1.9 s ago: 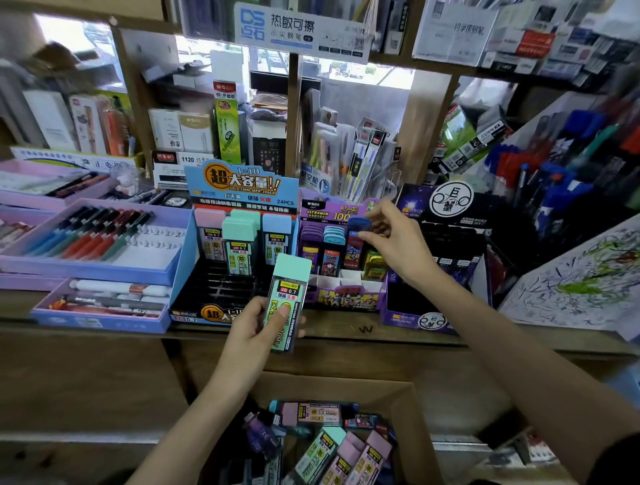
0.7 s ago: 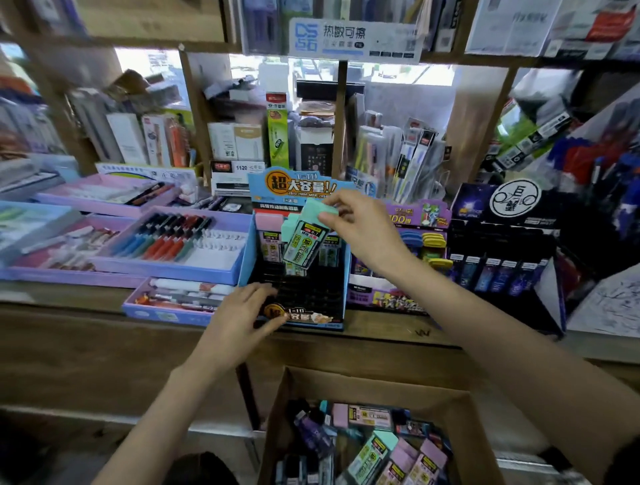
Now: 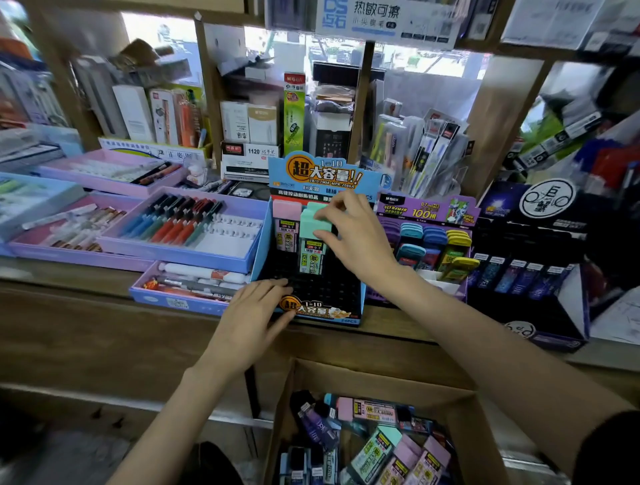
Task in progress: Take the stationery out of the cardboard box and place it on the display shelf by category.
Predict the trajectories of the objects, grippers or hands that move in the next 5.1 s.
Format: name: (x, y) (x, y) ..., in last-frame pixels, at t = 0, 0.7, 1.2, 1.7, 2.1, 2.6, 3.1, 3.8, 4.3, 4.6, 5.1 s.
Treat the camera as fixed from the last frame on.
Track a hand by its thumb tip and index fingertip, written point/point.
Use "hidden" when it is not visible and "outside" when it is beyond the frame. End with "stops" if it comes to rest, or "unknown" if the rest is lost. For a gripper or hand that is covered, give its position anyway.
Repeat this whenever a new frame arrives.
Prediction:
green-capped pencil lead case: hidden outside outside outside outside outside outside outside outside (410, 469) (438, 386)
slim dark blue lead case: hidden hidden hidden outside outside outside outside outside outside (392, 459) (385, 370)
slim dark blue lead case: hidden hidden hidden hidden outside outside outside outside outside (371, 469) (367, 375)
slim dark blue lead case: hidden hidden hidden hidden outside outside outside outside outside outside (355, 424)
left hand: (292, 313)/(290, 291) (318, 412)/(319, 390) outside/(297, 452) outside/(313, 440) outside/(321, 459) outside/(334, 477) outside/(330, 484) outside (380, 448)/(382, 444) (403, 442)/(398, 423) (396, 356)/(393, 335)
right hand: (317, 231)/(319, 210) (382, 366)/(377, 358) outside outside/(372, 477) outside outside outside outside (384, 447)/(383, 438) (420, 413)/(395, 409) (444, 354)/(450, 354)

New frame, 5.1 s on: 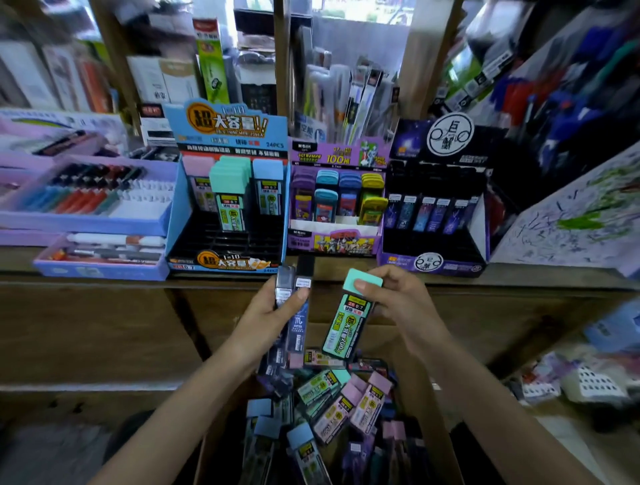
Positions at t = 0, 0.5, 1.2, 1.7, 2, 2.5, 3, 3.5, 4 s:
green-capped pencil lead case: (350, 314) (256, 192) (219, 197) (225, 207) stops
slim dark blue lead case: (299, 305) (182, 251) (136, 255) (137, 252) (149, 250) (233, 244) (453, 192) (487, 196) (480, 207)
slim dark blue lead case: (282, 312) (152, 262) (98, 267) (97, 265) (111, 261) (199, 251) (332, 237) (377, 232) (381, 235)
slim dark blue lead case: (270, 355) (158, 309) (119, 317) (118, 317) (130, 314) (195, 305) (312, 279) (350, 274) (358, 269)
left hand: (306, 290)/(309, 274) (188, 236)/(189, 210) (148, 241)/(148, 215) (152, 241)/(149, 219) (161, 234)/(167, 214) (229, 229)/(238, 214) (341, 207)/(346, 220) (376, 205)/(379, 220) (369, 214)/(380, 222)
right hand: (355, 285)/(362, 285) (256, 161)/(270, 152) (208, 180)/(216, 170) (214, 192)/(222, 178) (220, 186)/(221, 165) (250, 202)/(249, 197) (472, 158)/(478, 148) (499, 175)/(497, 168) (489, 190)/(490, 180)

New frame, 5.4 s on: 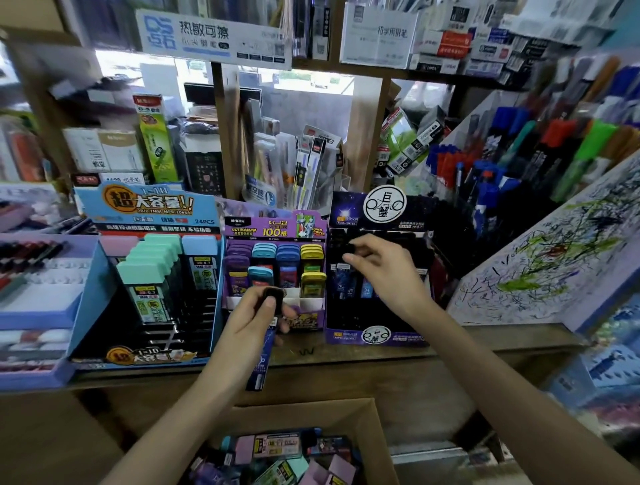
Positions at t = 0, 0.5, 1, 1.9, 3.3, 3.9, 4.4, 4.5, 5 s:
slim dark blue lead case: (264, 340) (264, 341) (305, 327) (358, 277) (354, 283) stops
pink-capped pencil lead case: (334, 482) (334, 482) (334, 482) (334, 482) outside outside outside outside (297, 476)
left hand: (273, 297)/(286, 296) (271, 296)/(285, 291) (301, 293)/(316, 277) (296, 326)/(300, 300) outside outside outside outside (245, 458)/(254, 456)
right hand: (344, 255)/(345, 250) (337, 260)/(345, 263) (308, 298)/(305, 295) (367, 260)/(366, 256) outside/(337, 457) outside/(309, 477) outside outside (294, 465)/(297, 439)

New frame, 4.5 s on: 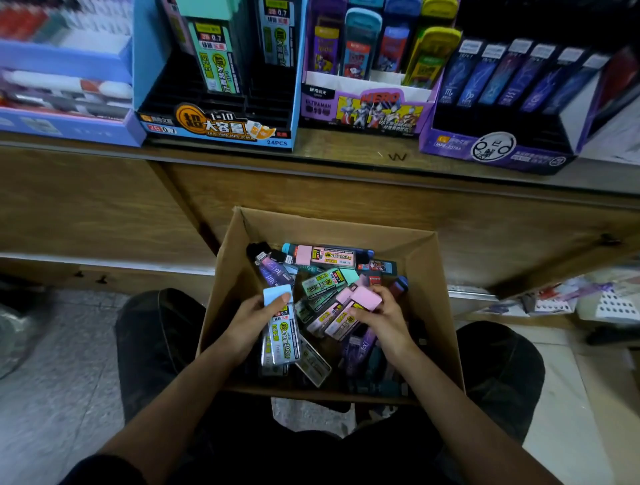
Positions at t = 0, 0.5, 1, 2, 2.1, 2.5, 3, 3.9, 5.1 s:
pink-capped pencil lead case: (351, 314) (367, 272) (387, 244) outside outside outside outside outside hidden
pink-capped pencil lead case: (329, 315) (339, 283) (349, 271) (209, 110) (148, 97) (22, 78) (59, 88) (117, 76) (164, 12)
blue-capped pencil lead case: (282, 324) (308, 289) (335, 262) (163, 99) (92, 87) outside outside (58, 82) (24, 113)
blue-capped pencil lead case: (270, 350) (298, 319) (318, 305) (164, 168) (104, 164) outside (30, 154) (81, 149) (9, 157)
left hand: (288, 298)/(289, 301) (315, 252)/(321, 253) (374, 240)/(372, 230) (194, 55)/(207, 48) (115, 34)/(140, 33) outside outside/(33, 33) outside/(92, 8) outside/(24, 60)
right hand: (347, 312)/(358, 293) (364, 263)/(366, 246) (384, 231)/(383, 216) outside outside outside outside (101, 20)/outside outside

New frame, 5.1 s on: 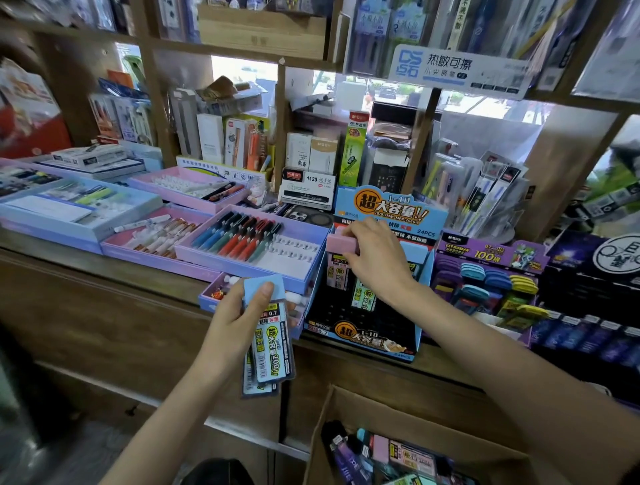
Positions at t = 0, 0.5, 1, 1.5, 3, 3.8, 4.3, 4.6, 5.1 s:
blue-capped pencil lead case: (269, 328) (295, 327) (367, 310) (413, 303) (411, 267) (407, 273) hidden hidden hidden
blue-capped pencil lead case: (251, 355) (280, 353) (342, 309) (379, 298) (329, 298) (351, 294) (415, 261) (409, 259) (400, 277)
left hand: (270, 286)/(275, 294) (298, 283)/(298, 285) (370, 281)/(357, 264) (411, 299)/(408, 285) (338, 281)/(342, 287) (358, 277)/(359, 273) (385, 289)/(376, 276) (368, 338)/(356, 309) (358, 336)/(354, 311)
right hand: (349, 251)/(343, 234) (307, 307)/(316, 307) (375, 309)/(375, 306) (426, 282)/(432, 268) (417, 257)/(425, 245) (408, 255)/(415, 238) (436, 235)/(440, 226) (424, 242)/(426, 233) (411, 263)/(412, 249)

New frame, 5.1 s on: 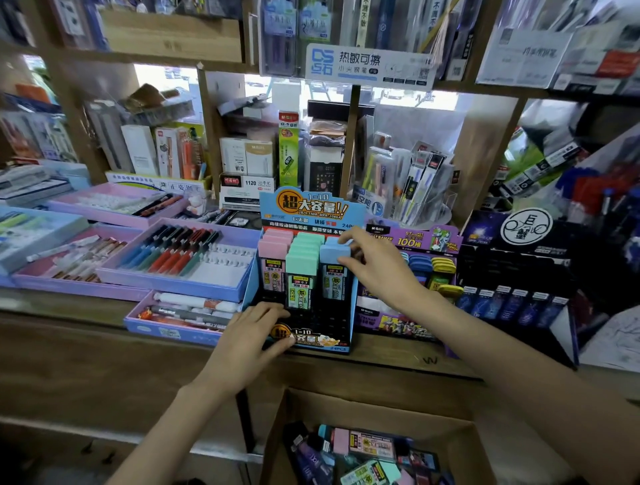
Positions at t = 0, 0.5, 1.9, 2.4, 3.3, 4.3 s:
pink-capped pencil lead case: hidden hidden outside outside (430, 466) (378, 363)
slim dark blue lead case: hidden hidden outside outside (472, 464) (507, 300)
left hand: (295, 336)/(291, 312) (297, 331)/(293, 307) outside outside (438, 423)/(445, 425) (386, 319)/(395, 321)
right hand: (337, 258)/(338, 244) (343, 255)/(345, 225) outside outside (469, 451)/(460, 438) (509, 292)/(516, 286)

